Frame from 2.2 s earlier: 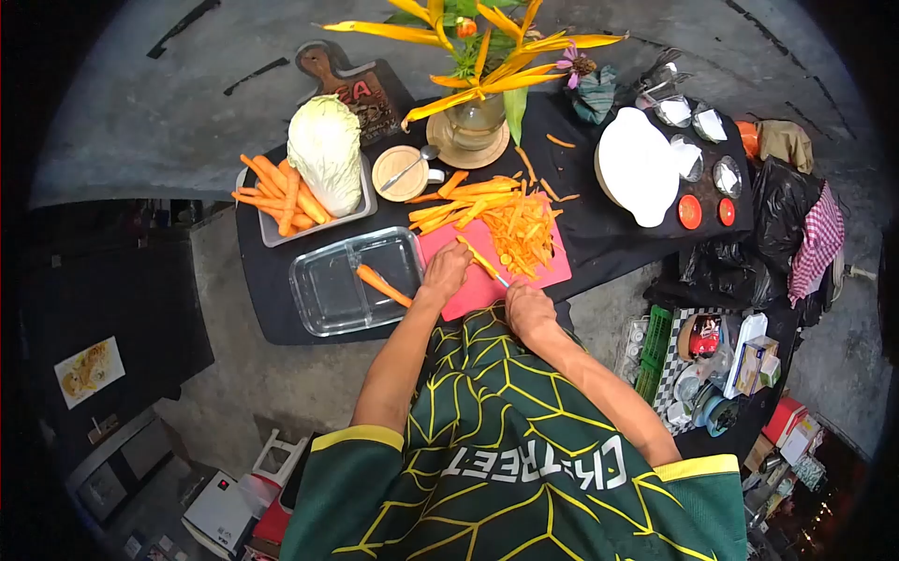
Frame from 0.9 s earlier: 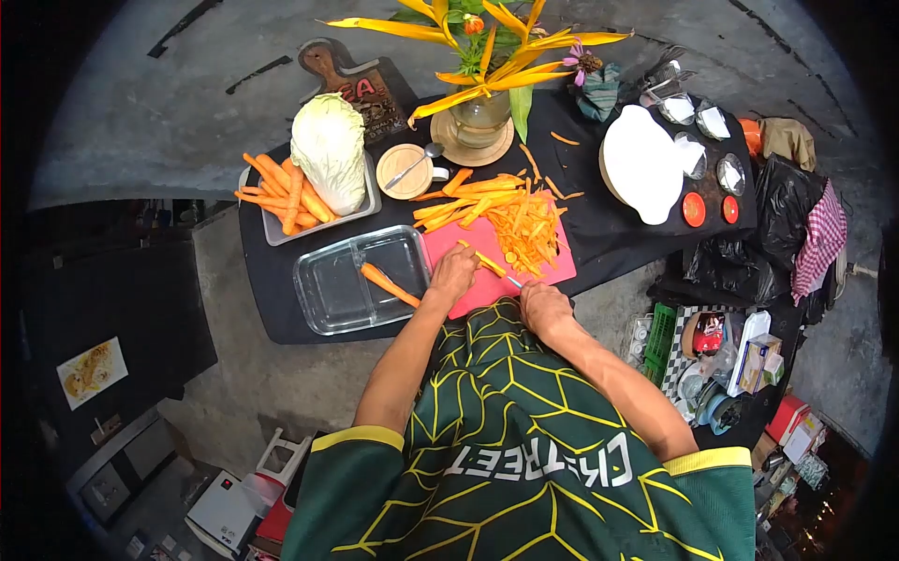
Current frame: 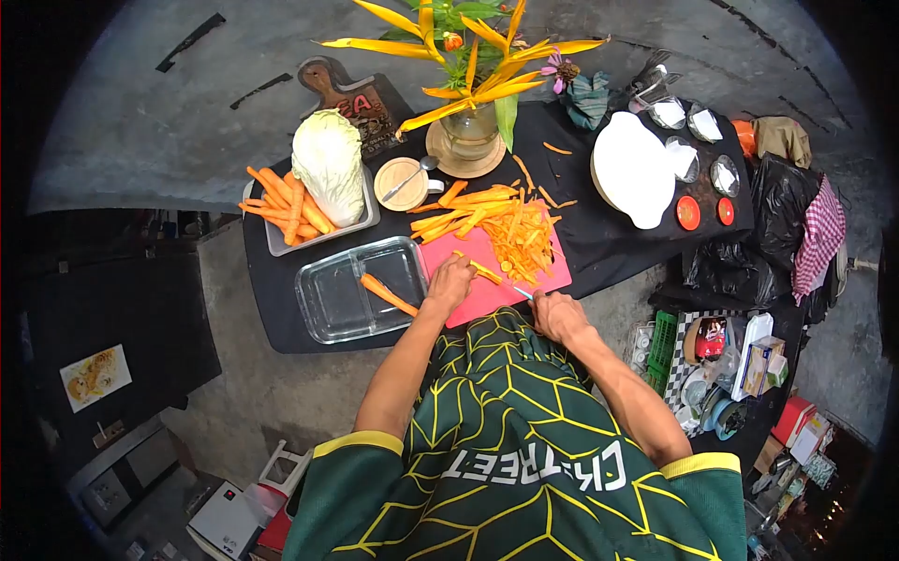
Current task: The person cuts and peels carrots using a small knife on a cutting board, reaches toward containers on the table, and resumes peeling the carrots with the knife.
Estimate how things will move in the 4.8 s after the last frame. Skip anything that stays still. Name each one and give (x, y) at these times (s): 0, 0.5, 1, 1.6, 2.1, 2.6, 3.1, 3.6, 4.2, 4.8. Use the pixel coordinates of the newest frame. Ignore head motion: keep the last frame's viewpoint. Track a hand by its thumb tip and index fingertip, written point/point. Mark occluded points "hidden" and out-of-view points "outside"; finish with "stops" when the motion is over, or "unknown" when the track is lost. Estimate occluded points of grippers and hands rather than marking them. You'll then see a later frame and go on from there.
right hand: (534, 304)/(542, 302) (532, 304)/(542, 303) (535, 304)/(540, 301) (524, 299)/(532, 301) (534, 306)/(538, 308) (526, 306)/(531, 303) (528, 305)/(534, 316) (525, 305)/(532, 313) (533, 310)/(539, 314) (540, 312)/(545, 322)

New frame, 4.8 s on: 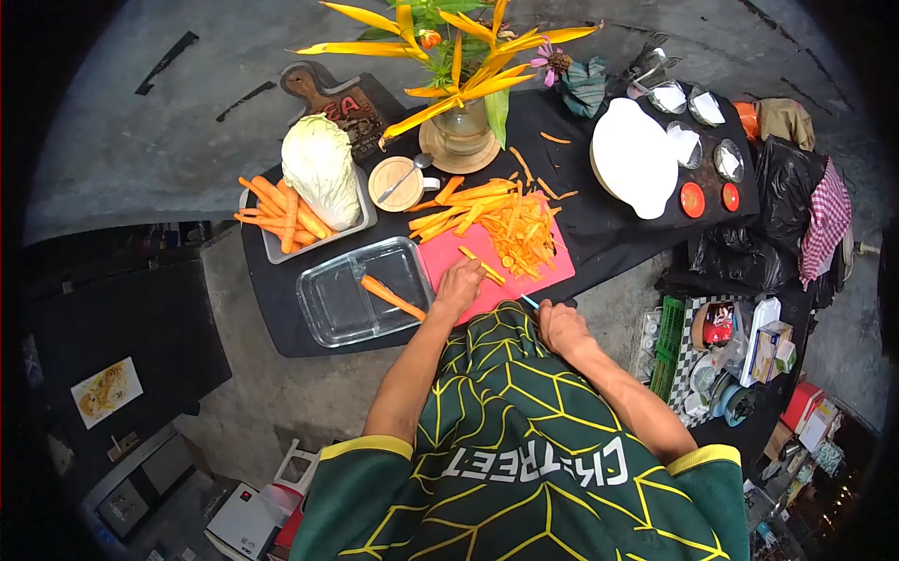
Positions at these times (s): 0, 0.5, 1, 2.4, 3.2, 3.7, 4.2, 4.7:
small knife with light blue handle: (527, 299) (527, 296) (525, 290) (517, 290) (523, 269) (515, 284) (521, 280) (509, 288)
peeled carrot piece: (483, 265) (483, 262) (484, 262) (456, 213) (457, 202) stops
left hand: (475, 280)/(478, 278) (475, 281)/(480, 277) (472, 290)/(477, 283) (462, 224)/(454, 215) (468, 275)/(464, 252) (466, 275)/(463, 255) (433, 287)/(425, 276) (405, 300)/(376, 299)
right hand: (542, 308)/(548, 317) (536, 307)/(544, 307) (531, 301)/(539, 303) (527, 303)/(538, 300) (526, 286)/(534, 281) (526, 294)/(533, 289) (524, 296)/(532, 295) (515, 300)/(525, 298)

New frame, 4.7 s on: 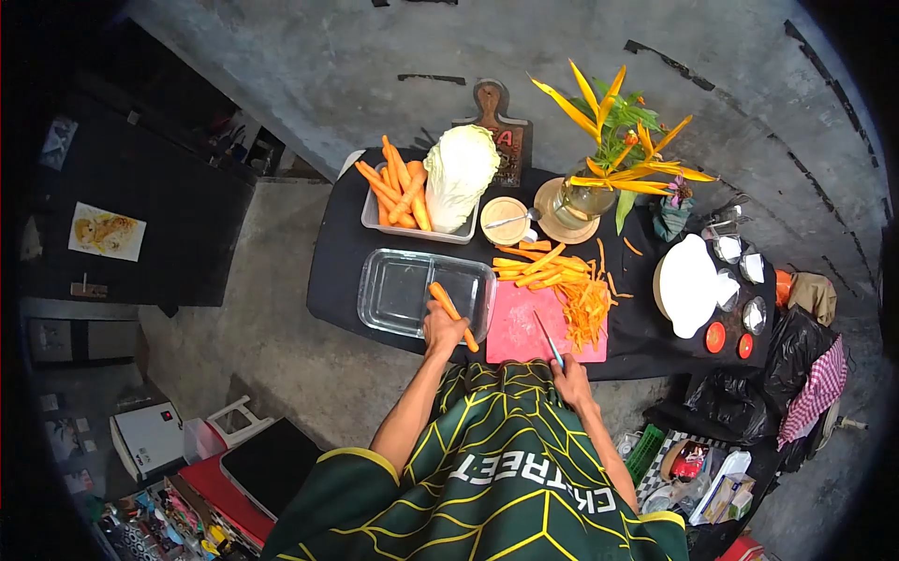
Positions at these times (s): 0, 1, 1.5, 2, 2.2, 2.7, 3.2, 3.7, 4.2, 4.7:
small knife with light blue handle: (553, 348) (570, 354) (575, 353) (668, 307) (732, 282) (737, 233) (736, 238) (735, 244) (735, 249) (759, 237)
whole curved carrot: (454, 314) (526, 295) (511, 307) (498, 328) (517, 323) (582, 323) (598, 322) (599, 318) (590, 324) (595, 325)
left hand: (464, 319)/(438, 305) (536, 306)/(535, 292) (523, 303)/(519, 294) (506, 318)/(506, 314) (530, 313)/(528, 309) (622, 316)/(617, 310) (651, 321)/(640, 314) (653, 319)/(642, 310) (640, 323)/(630, 317) (646, 323)/(637, 316)
right hand: (556, 360)/(561, 362) (570, 364)/(574, 369) (572, 361)/(574, 363) (665, 328)/(675, 314) (734, 298)/(743, 286) (751, 248)/(752, 239) (738, 215)/(732, 208) (727, 208)/(720, 199) (731, 205)/(724, 200) (761, 238)/(760, 223)

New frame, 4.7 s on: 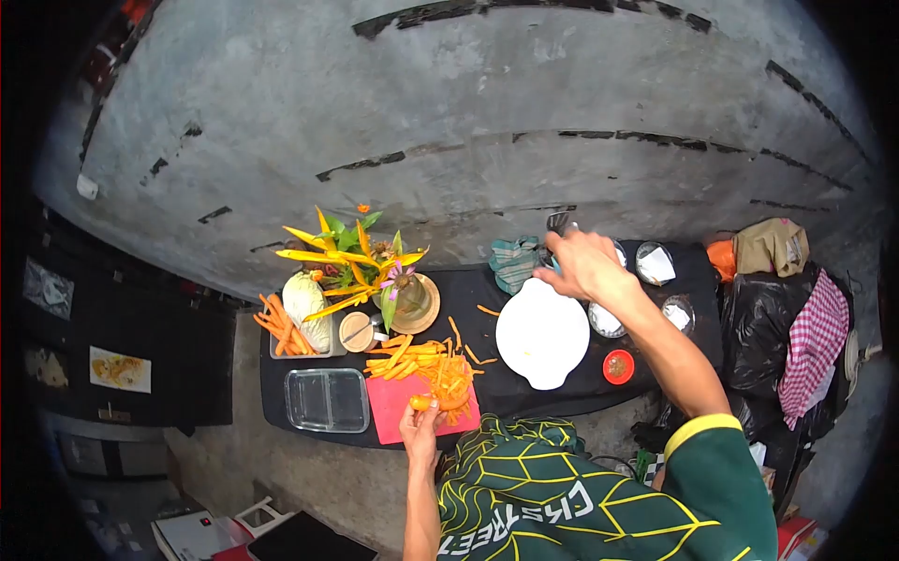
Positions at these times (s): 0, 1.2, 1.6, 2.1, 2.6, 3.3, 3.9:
small knife with light blue handle: (553, 264) (590, 243) (569, 248) (571, 258) hidden hidden hidden
whole curved carrot: (428, 404) (430, 400) (431, 399) (417, 362) (402, 380) (393, 408) (354, 413)
black vegetable peeler: hidden hidden hidden (552, 247) (541, 255) (506, 307) (375, 414)
left hand: (434, 401)/(432, 395) (435, 398)/(432, 392) (436, 396)/(433, 390) (420, 359)/(414, 349) (364, 365)/(383, 352) (369, 402)/(377, 398) (341, 404)/(348, 401)
right hand: (551, 266)/(551, 246) (591, 239)/(599, 234) (571, 253)/(580, 233) (546, 267)/(546, 269) (548, 259)/(547, 257) (489, 298)/(502, 289) (399, 408)/(412, 423)

